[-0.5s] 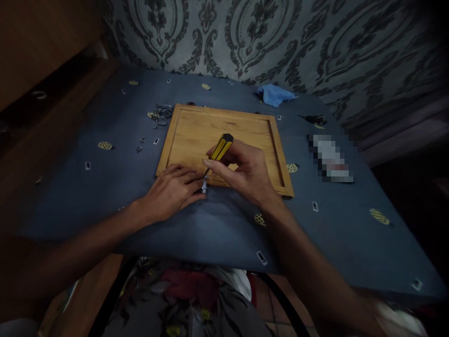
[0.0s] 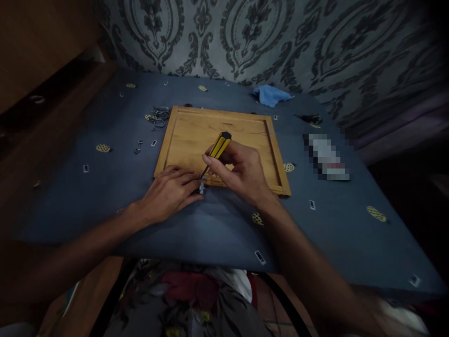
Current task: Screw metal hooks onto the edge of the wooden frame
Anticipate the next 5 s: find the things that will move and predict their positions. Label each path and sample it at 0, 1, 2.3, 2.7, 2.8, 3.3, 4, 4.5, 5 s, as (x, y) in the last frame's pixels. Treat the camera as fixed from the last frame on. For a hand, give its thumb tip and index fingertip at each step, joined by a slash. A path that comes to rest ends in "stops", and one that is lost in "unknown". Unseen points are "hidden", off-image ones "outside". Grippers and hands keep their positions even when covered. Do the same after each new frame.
yellow and black screwdriver: (216, 154) (216, 151) (215, 152) (215, 151) (212, 154) (212, 155) (216, 151) (215, 152) (230, 145)
right hand: (198, 157)/(210, 163) (201, 154)/(211, 161) (197, 156)/(207, 157) (198, 157)/(208, 160) (197, 159)/(207, 163) (198, 157)/(208, 162) (203, 152)/(214, 163) (202, 152)/(214, 164) (213, 145)/(217, 150)

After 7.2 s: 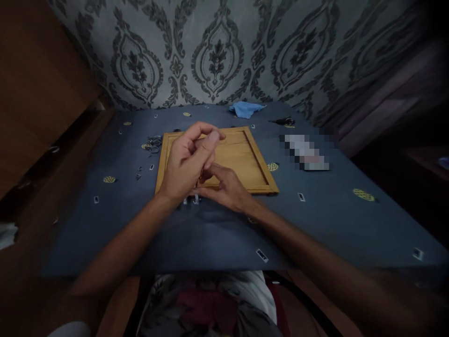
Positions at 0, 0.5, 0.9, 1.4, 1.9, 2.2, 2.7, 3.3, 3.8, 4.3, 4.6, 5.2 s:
yellow and black screwdriver: hidden (199, 169) (201, 170) (204, 174) (206, 178) (207, 178) (190, 169) (190, 169) (190, 169) (190, 167) (189, 167) (194, 169)
left hand: (222, 130)/(221, 142) (222, 130)/(218, 145) (221, 126)/(216, 144) (231, 150)/(225, 172) (217, 131)/(219, 155) (221, 150)/(219, 158) (199, 170)/(203, 159) (201, 173)/(197, 161) (201, 173)/(194, 165) (203, 172)/(192, 163) (199, 171)/(194, 158) (214, 144)/(201, 160)
right hand: (189, 188)/(195, 181) (188, 211)/(195, 193) stops

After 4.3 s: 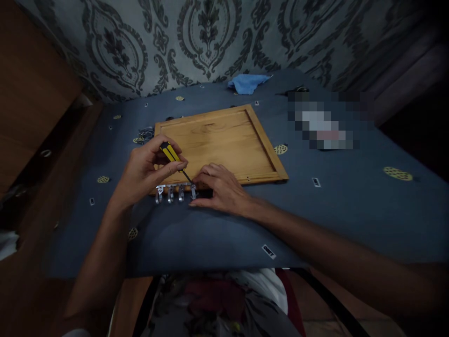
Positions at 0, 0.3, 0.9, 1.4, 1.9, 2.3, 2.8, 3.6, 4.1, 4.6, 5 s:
yellow and black screwdriver: (176, 161) (175, 161) (176, 164) (184, 164) (181, 163) (177, 162) (178, 163) (185, 161) (186, 161) (183, 161) (173, 156)
left hand: (192, 165)/(179, 155) (186, 164)/(181, 149) (195, 129)/(187, 151) (211, 125)/(198, 160) (196, 113)/(188, 150) (196, 125)/(182, 151) (198, 130)/(184, 153) (205, 162)/(196, 155) (208, 165)/(192, 164) (206, 161)/(188, 166) (195, 151)/(181, 156)

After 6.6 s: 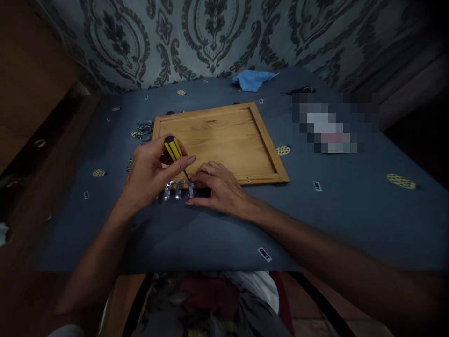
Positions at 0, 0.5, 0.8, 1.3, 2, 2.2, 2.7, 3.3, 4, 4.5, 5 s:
left hand: (197, 157)/(184, 159) (197, 156)/(184, 160) (200, 158)/(186, 162) (197, 159)/(186, 157) (199, 161)/(186, 152) (198, 162)/(186, 153) (201, 163)/(188, 155) (199, 164)/(188, 154) (199, 158)/(183, 152) (201, 161)/(187, 154) (202, 165)/(190, 156)

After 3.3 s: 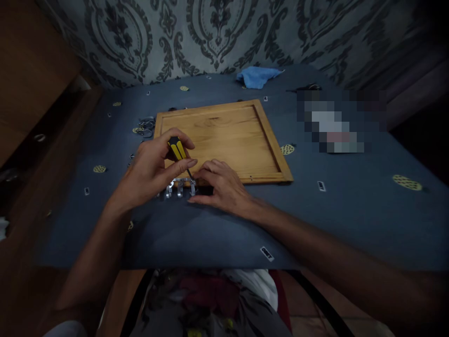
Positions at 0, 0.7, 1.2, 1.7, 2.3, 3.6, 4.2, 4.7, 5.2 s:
left hand: (203, 161)/(191, 151) (203, 155)/(187, 148) (206, 158)/(190, 151) (206, 162)/(193, 153) (205, 165)/(192, 159) (201, 160)/(185, 151) (205, 164)/(191, 156) (207, 167)/(188, 160) (207, 168)/(188, 163)

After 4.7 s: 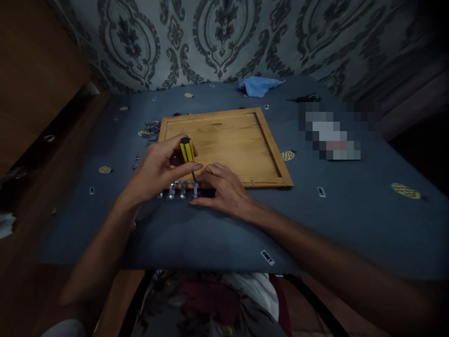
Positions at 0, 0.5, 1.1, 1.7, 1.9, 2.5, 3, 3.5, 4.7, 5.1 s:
yellow and black screwdriver: (189, 158) (190, 158) (189, 159) (175, 149) (181, 151) (185, 154) (187, 155) (187, 155) (183, 153) (187, 157)
left hand: (211, 169)/(193, 162) (211, 170)/(193, 165) (212, 172)/(193, 168) (199, 154)/(184, 146) (201, 159)/(185, 150) (206, 164)/(192, 157) (206, 165)/(188, 161) (207, 164)/(188, 161) (203, 160)/(187, 155) (207, 165)/(189, 161)

